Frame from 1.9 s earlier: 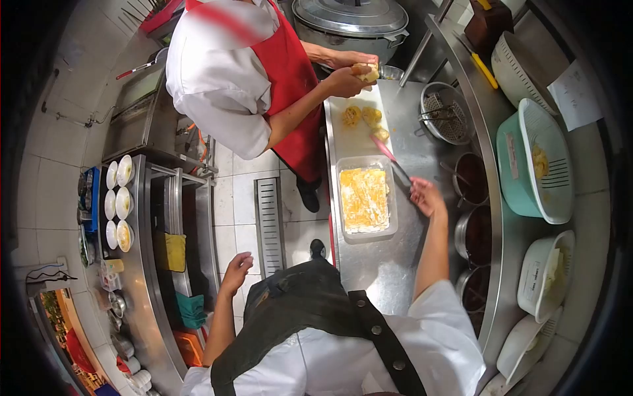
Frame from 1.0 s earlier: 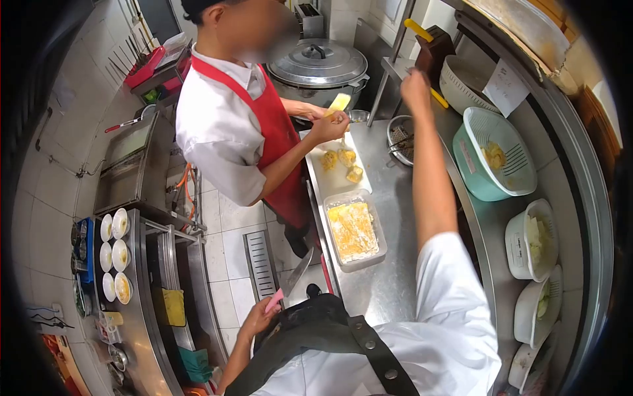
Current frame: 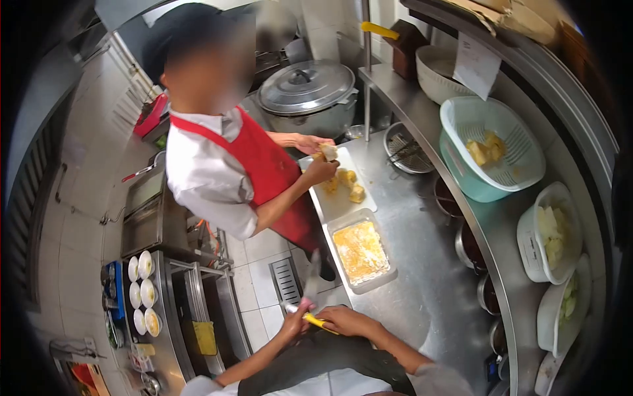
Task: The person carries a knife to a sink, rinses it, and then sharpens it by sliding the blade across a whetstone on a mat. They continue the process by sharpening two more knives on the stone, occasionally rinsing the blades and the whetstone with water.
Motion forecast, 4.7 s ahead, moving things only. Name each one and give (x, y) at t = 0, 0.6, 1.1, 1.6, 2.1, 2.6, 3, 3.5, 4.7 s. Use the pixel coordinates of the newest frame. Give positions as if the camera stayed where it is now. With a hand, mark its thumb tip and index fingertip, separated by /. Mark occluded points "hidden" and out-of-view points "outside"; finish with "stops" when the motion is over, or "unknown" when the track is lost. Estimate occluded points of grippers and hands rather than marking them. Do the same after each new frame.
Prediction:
pink-handled knife: (311, 287) (282, 352) (266, 387) outside outside outside hidden hidden hidden
small yellow-handled knife: (309, 317) outside outside outside outside outside hidden hidden hidden
large yellow-handled knife: (390, 34) (382, 17) (283, 351) (238, 381) outside hidden hidden hidden hidden
left hand: (306, 302)/(314, 309) outside outside/(273, 395) outside outside outside unknown
right hand: (322, 328)/(315, 318) (393, 15)/(382, 6) (284, 360)/(283, 355) (247, 384)/(250, 381) outside unknown

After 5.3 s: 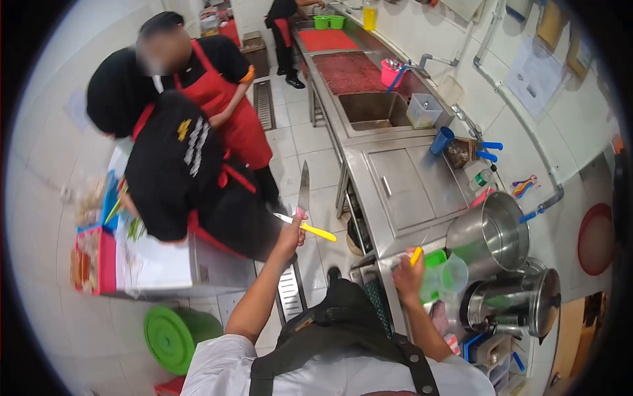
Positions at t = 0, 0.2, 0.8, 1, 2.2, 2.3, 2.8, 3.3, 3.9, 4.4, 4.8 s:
pink-handled knife: (303, 198) (294, 154) (291, 100) (294, 59) (344, 58) stops
small yellow-handled knife: (306, 227) (299, 175) (291, 110) (296, 65) (350, 62) stops
large yellow-handled knife: (415, 256) (335, 252) (332, 86) (338, 77) (358, 67) stops
gray whetstone: hidden hidden hidden hidden hidden (361, 62) (364, 75) (368, 89) (380, 115) (357, 77) (357, 76)
left hand: (299, 214)/(306, 220) (294, 159)/(300, 167) (285, 95)/(289, 102) (289, 54)/(294, 60) (334, 50)/(336, 49) (337, 49)/(340, 50) (349, 77)/(360, 74) (368, 83)/(373, 85) (390, 101)/(391, 108) (353, 68)/(350, 67) (340, 75)/(341, 76)
right hand: (393, 262)/(392, 261) (346, 241)/(343, 234) (326, 79)/(326, 79) (331, 67)/(331, 67) (373, 49)/(384, 48) (357, 59)/(369, 59) (405, 63)/(411, 62) (410, 64)/(410, 62) (388, 111)/(387, 112) (360, 72)/(365, 75) (344, 72)/(350, 75)

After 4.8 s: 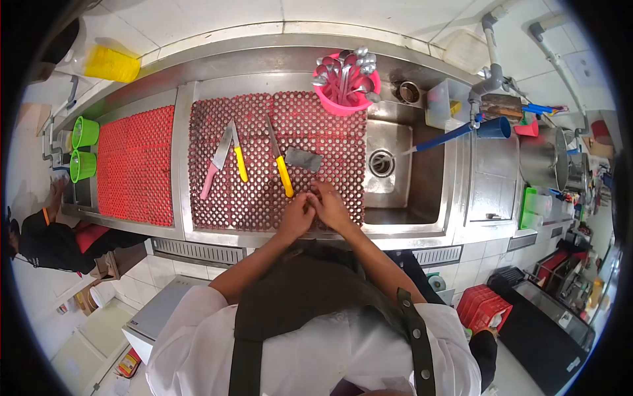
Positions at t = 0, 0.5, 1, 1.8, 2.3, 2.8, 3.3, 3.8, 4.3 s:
pink-handled knife: (218, 161) (218, 161) (218, 161) (201, 150) (203, 148) (382, 185) (399, 164) (410, 162) (309, 137)
large yellow-handled knife: (279, 156) (309, 174) (404, 149) (289, 166) (272, 167) stops
left hand: (311, 204)/(308, 200) (242, 160)/(241, 156) (396, 169)/(396, 162) (211, 174)/(192, 159) (197, 164)/(194, 156) (382, 176)/(391, 199) (360, 177)/(363, 177) (299, 165)/(300, 158) (245, 170)/(232, 161)
right hand: (310, 195)/(315, 182) (315, 195)/(316, 177) (405, 161)/(409, 157) (299, 190)/(298, 173) (275, 220)/(265, 211) (393, 175)/(381, 180) (402, 167)/(399, 166) (408, 177)/(413, 166) (299, 163)/(296, 149)

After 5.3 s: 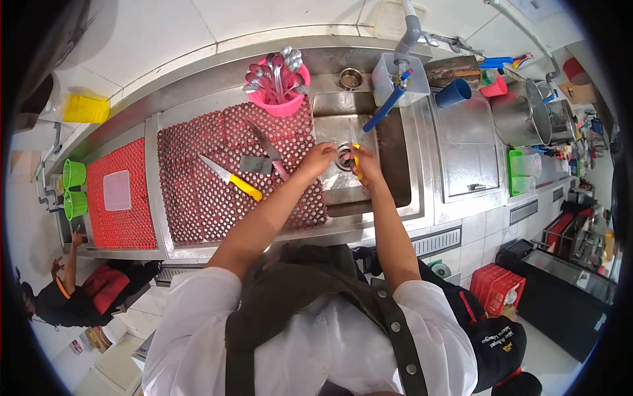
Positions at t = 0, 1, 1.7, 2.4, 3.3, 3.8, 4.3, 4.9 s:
small yellow-handled knife: (356, 150) (359, 168) (363, 159) (346, 181) (270, 210) (232, 236) (198, 203) (203, 211)
gray whetstone: (256, 164) (256, 164) (256, 164) (256, 164) (233, 190) (197, 204) (188, 214) (188, 214)
left hand: (339, 153)/(336, 145) (297, 178)/(292, 172) (419, 88)/(426, 71) (399, 76)/(411, 70) (233, 202)/(226, 186) (195, 211)/(189, 199) (182, 219)/(180, 203) (187, 228)/(183, 211)
right hand: (353, 148)/(348, 147) (361, 170)/(354, 167) (365, 156)/(359, 156) (350, 188)/(350, 179) (262, 203)/(265, 200) (230, 241)/(231, 235) (198, 210)/(201, 203) (204, 219)/(210, 217)

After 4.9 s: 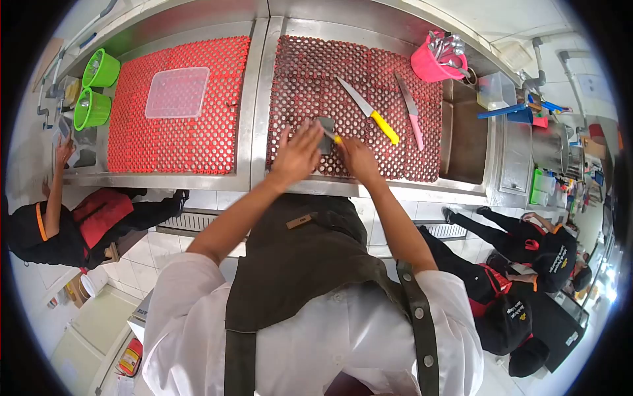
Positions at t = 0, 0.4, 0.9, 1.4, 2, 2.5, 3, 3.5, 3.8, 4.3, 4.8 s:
small yellow-handled knife: (335, 138) (357, 178) (353, 179) (352, 175) (346, 167) (350, 137) (334, 121) (334, 128) (346, 181) stops
gray whetstone: (324, 135) (324, 135) (324, 135) (324, 135) (324, 135) (317, 109) (327, 119) stops
left hand: (320, 150)/(322, 129) (331, 190)/(336, 166) (332, 185)/(338, 161) (338, 184)/(341, 160) (337, 186)/(339, 160) (314, 127)/(307, 105) (312, 131)/(320, 108) (323, 134)/(326, 112) (327, 183)/(334, 162) (330, 188)/(336, 165) (336, 186)/(340, 161)
right hand: (341, 145)/(345, 146) (362, 184)/(364, 178) (356, 184)/(357, 177) (355, 178)/(357, 175) (351, 174)/(353, 169) (356, 140)/(347, 141) (346, 135)/(336, 120) (344, 141)/(339, 126) (354, 184)/(348, 169) stops

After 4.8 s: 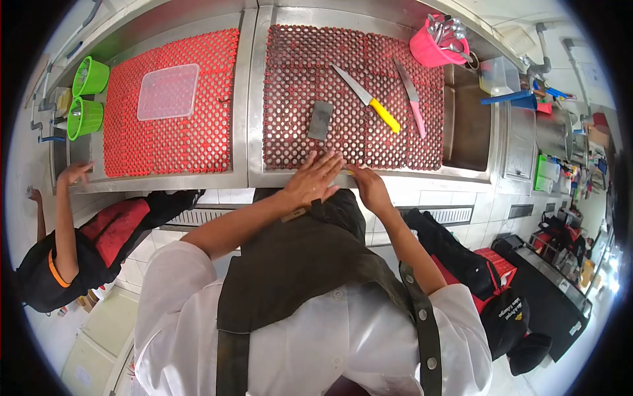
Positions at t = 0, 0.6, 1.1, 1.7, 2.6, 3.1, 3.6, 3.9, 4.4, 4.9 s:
small yellow-handled knife: (348, 171) (338, 154) (326, 110) (346, 142) (338, 161) (337, 162) (335, 160) (325, 122) (328, 129) (328, 132)
left hand: (336, 179)/(339, 154) (332, 177)/(333, 150) (323, 124)/(319, 97) (314, 146)/(319, 93) (321, 171)/(319, 142) (322, 166)/(320, 138) (322, 167)/(320, 138) (317, 127)/(312, 98) (318, 138)/(314, 108) (320, 142)/(312, 110)
right hand: (356, 175)/(348, 161) (341, 161)/(338, 157) (330, 117)/(335, 119) (353, 149)/(353, 148) (342, 165)/(348, 162) (339, 163)/(346, 162) (337, 165)/(343, 164) (329, 127)/(335, 128) (332, 138)/(334, 130) (334, 140)/(335, 134)

